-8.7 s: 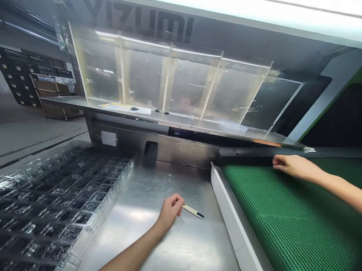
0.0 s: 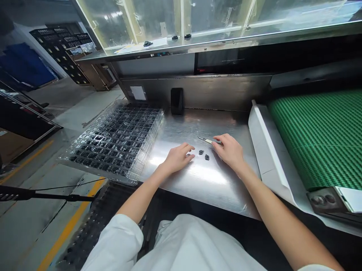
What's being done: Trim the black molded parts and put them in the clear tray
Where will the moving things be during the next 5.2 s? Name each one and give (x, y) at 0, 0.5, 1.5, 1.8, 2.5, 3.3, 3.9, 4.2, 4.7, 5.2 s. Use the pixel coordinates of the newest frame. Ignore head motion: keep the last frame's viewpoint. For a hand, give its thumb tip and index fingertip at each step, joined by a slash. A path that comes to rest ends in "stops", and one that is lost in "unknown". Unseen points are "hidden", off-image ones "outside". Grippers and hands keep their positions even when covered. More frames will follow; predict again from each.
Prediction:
cream-handled trimming knife: (210, 142) (216, 139) (231, 137) (225, 135) (218, 142) (216, 145) (216, 145) (217, 144) (221, 146) (209, 155)
small black molded part: (201, 152) (202, 143) (213, 136) (208, 133) (210, 131) (212, 130) (212, 131) (212, 131) (214, 135) (191, 126)
left hand: (193, 155)/(194, 151) (205, 146)/(206, 143) (214, 136)/(219, 132) (212, 134)/(216, 130) (211, 132)/(212, 131) (212, 132)/(213, 130) (212, 132)/(213, 131) (212, 133)/(214, 131) (215, 137)/(216, 137) (193, 124)/(192, 126)
right hand: (214, 142)/(213, 140) (218, 137)/(218, 139) (209, 137)/(217, 138) (207, 132)/(213, 136) (218, 135)/(216, 142) (215, 137)/(218, 146) (216, 137)/(220, 147) (217, 136)/(220, 146) (217, 136)/(218, 144) (206, 151)/(207, 150)

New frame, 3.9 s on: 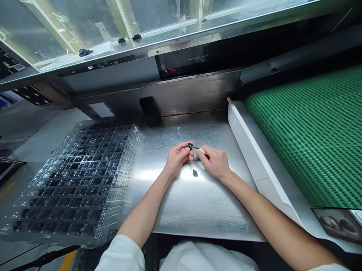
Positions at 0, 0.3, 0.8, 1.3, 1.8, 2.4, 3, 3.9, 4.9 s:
cream-handled trimming knife: (202, 151) (203, 150) (206, 153) (195, 165) (198, 161) (205, 151) (206, 149) (207, 147) (202, 152)
small black molded part: (191, 146) (191, 147) (195, 151) (168, 142) hidden hidden hidden hidden hidden
small black molded part: (195, 173) (195, 173) (195, 173) (195, 174) (193, 163) (197, 152) (196, 151) (197, 153) (189, 147)
left hand: (191, 149)/(193, 143) (192, 149)/(194, 144) (196, 154)/(198, 150) (170, 139)/(170, 141) (176, 139)/(175, 143) (193, 152)/(195, 150) (194, 153)/(196, 149) (197, 152)/(202, 146) (189, 147)/(193, 141)
right hand: (197, 151)/(204, 159) (199, 149)/(204, 158) (198, 150)/(202, 158) (191, 168)/(192, 166) (192, 163)/(198, 164) (196, 152)/(196, 146) (197, 151)/(195, 145) (196, 149)/(200, 154) (196, 151)/(201, 158)

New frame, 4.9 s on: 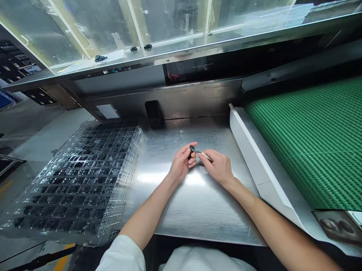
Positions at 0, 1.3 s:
left hand: (193, 149)/(196, 144) (197, 153)/(201, 152)

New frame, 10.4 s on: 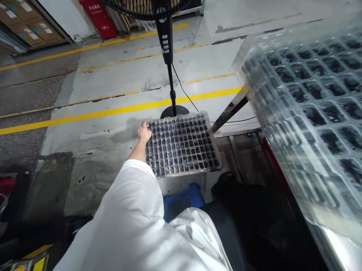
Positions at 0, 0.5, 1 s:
left hand: (149, 131)/(146, 121) (154, 136)/(158, 134) unknown

